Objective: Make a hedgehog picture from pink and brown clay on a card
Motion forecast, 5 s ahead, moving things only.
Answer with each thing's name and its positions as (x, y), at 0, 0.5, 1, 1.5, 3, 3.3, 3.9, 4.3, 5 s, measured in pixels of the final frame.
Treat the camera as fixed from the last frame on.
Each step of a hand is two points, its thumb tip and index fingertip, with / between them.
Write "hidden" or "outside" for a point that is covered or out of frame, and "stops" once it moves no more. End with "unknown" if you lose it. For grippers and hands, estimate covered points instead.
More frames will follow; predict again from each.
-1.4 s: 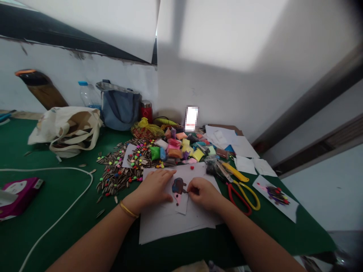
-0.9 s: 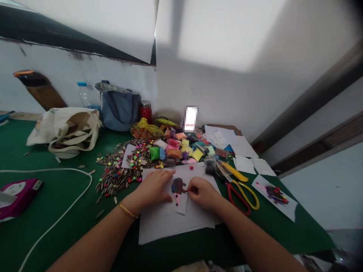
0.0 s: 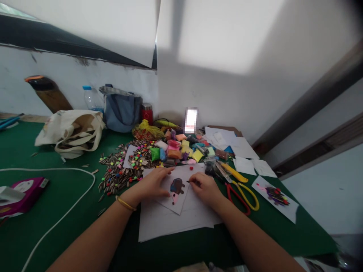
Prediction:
dark sunflower seed: (189, 181) (189, 181) (190, 180) (190, 180) (194, 176) (184, 176) (172, 175) (178, 170) (185, 163)
left hand: (168, 194)/(175, 169) (163, 174)/(163, 175) (163, 168)/(163, 167) (168, 166)/(169, 167) (172, 162)/(169, 167) (172, 168)/(171, 172) (173, 168)/(174, 169) (177, 183)/(178, 174) (181, 164)/(181, 165)
right hand: (192, 183)/(189, 182) (193, 182)/(190, 182) (194, 182)/(191, 181) (194, 183)/(191, 181) (198, 177)/(193, 176) (189, 177)/(182, 172) (197, 164)/(195, 161) (197, 164)/(193, 162) (196, 164)/(192, 163)

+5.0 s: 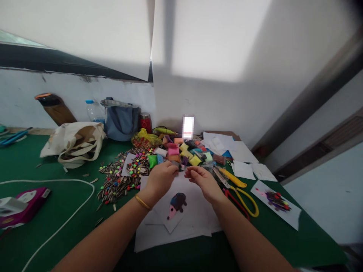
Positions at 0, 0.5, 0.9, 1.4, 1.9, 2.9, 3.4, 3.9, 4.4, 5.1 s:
dark sunflower seed: (181, 170) (165, 175) hidden hidden hidden hidden hidden hidden (176, 182) (177, 182)
small red clay piece: (187, 174) (189, 174) (186, 178) hidden hidden hidden (186, 180) (186, 181) (187, 182) (182, 184)
left hand: (177, 171)/(177, 172) (165, 178)/(164, 175) (169, 171)/(167, 174) (178, 177)/(179, 180) (165, 167)/(174, 175) (177, 184)/(183, 177) (179, 190)/(185, 178) (178, 189)/(186, 178) (176, 183)/(176, 184) (176, 180)/(176, 185)
right hand: (191, 171)/(188, 170) (193, 170)/(193, 170) (186, 174)/(186, 177) (176, 180)/(176, 178) (189, 175)/(185, 172) (187, 177)/(188, 180) (186, 178)/(184, 179) (185, 178)/(185, 181) (186, 177)/(186, 180) (183, 177)/(179, 180)

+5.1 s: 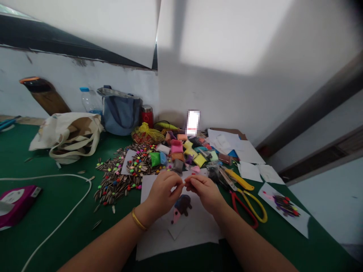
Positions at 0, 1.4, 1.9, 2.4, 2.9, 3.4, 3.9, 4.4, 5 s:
white card with clay hedgehog: (181, 207) (181, 207) (181, 207) (183, 201) (183, 200) (181, 197) (179, 196) stops
dark sunflower seed: (184, 184) (180, 178) (171, 172) hidden hidden hidden hidden hidden hidden
left hand: (182, 183)/(182, 188) (181, 178)/(178, 181) (170, 173)/(171, 170) (173, 179)/(173, 178) (172, 194)/(173, 183) (170, 187)/(169, 181) stops
right hand: (190, 179)/(185, 181) (190, 178)/(187, 178) (194, 191)/(180, 187) (191, 192)/(183, 187) (194, 188)/(184, 184) (193, 189)/(187, 184) (189, 197)/(175, 196) (185, 197)/(173, 195) (185, 195)/(173, 191)

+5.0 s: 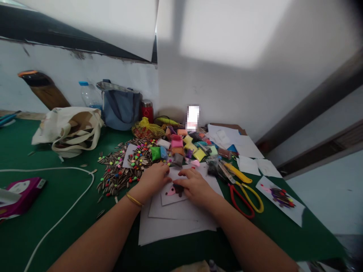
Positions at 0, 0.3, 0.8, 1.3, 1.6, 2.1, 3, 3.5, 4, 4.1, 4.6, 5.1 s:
left hand: (169, 179)/(167, 174) (169, 178)/(167, 175) (169, 179)/(167, 174) (170, 179)/(167, 174) (169, 179)/(168, 174) (169, 179)/(168, 174) (170, 179)/(168, 174) (169, 178)/(166, 176) (170, 182)/(177, 181) (169, 183)/(176, 181) (167, 186)/(174, 180) (170, 193)/(175, 185)
right hand: (185, 187)/(173, 183) (183, 190)/(172, 187) (184, 188)/(173, 185) (187, 184)/(176, 181) (186, 187)/(174, 183) (184, 188)/(173, 187) (190, 182)/(179, 181) (205, 170)/(199, 167) (198, 174)/(196, 173) (200, 174)/(198, 174) (183, 193)/(179, 191) (187, 193)/(184, 192)

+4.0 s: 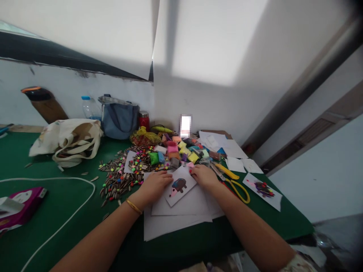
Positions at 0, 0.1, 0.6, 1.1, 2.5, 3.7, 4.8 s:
left hand: (169, 183)/(176, 182) (168, 184)/(174, 182) (167, 186)/(173, 181) (170, 193)/(174, 185) (171, 197)/(176, 181) stops
right hand: (194, 175)/(191, 174) (195, 175)/(193, 174) (182, 192)/(178, 190) (185, 192)/(182, 191) (183, 197)/(183, 200) (185, 198)/(185, 201) (186, 196)/(185, 198)

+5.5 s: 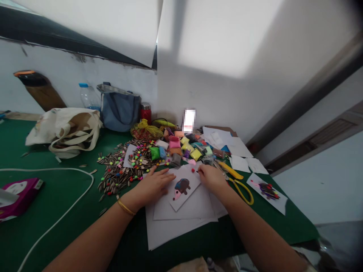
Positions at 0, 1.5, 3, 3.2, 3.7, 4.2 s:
left hand: (166, 190)/(178, 179) (167, 185)/(178, 179) (167, 180)/(173, 175) (165, 175)/(168, 171) (150, 157)/(148, 154) (148, 146)/(149, 146)
right hand: (201, 171)/(199, 173) (203, 185)/(203, 181) (196, 170)/(191, 166) stops

